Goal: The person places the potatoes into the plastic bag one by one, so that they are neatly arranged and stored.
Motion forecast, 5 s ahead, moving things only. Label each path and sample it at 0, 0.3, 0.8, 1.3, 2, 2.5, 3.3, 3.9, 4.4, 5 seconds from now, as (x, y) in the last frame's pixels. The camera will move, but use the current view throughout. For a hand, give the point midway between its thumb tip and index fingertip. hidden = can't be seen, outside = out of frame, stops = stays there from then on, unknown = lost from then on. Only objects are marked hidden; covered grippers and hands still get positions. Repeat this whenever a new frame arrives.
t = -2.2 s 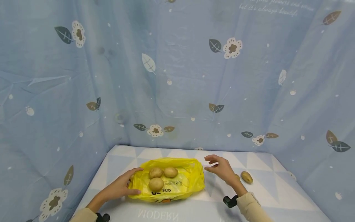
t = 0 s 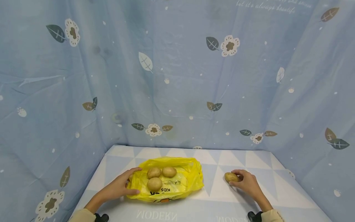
yellow-brown potato: (231, 178) (231, 176) (229, 174) (224, 170) (218, 169) (212, 167) (202, 166) (195, 168) (185, 172) (175, 177)
right hand: (229, 178) (229, 176) (226, 174) (223, 171) (216, 169) (210, 168) (200, 168) (192, 169) (182, 173) (172, 178)

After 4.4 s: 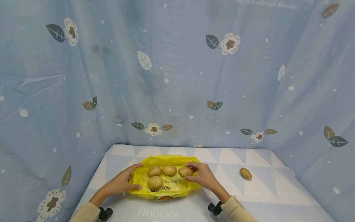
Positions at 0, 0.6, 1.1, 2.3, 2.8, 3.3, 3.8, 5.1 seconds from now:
yellow-brown potato: (185, 172) (175, 176) (172, 179) stops
right hand: (183, 173) (172, 178) (168, 181) (183, 170) (203, 166) (221, 166) (235, 168) (243, 173)

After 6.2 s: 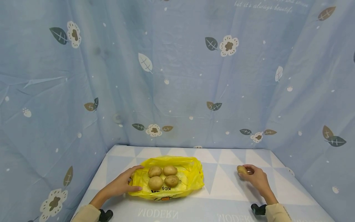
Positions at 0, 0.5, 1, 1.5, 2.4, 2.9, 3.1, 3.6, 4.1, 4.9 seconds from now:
yellow-brown potato: (242, 171) (239, 169) (235, 168) (230, 166) (220, 166) (215, 166) (212, 167) (204, 167) (197, 169) (187, 172)
right hand: (240, 171) (236, 169) (233, 168) (227, 166) (217, 166) (211, 167) (209, 167) (201, 169) (194, 170) (183, 173)

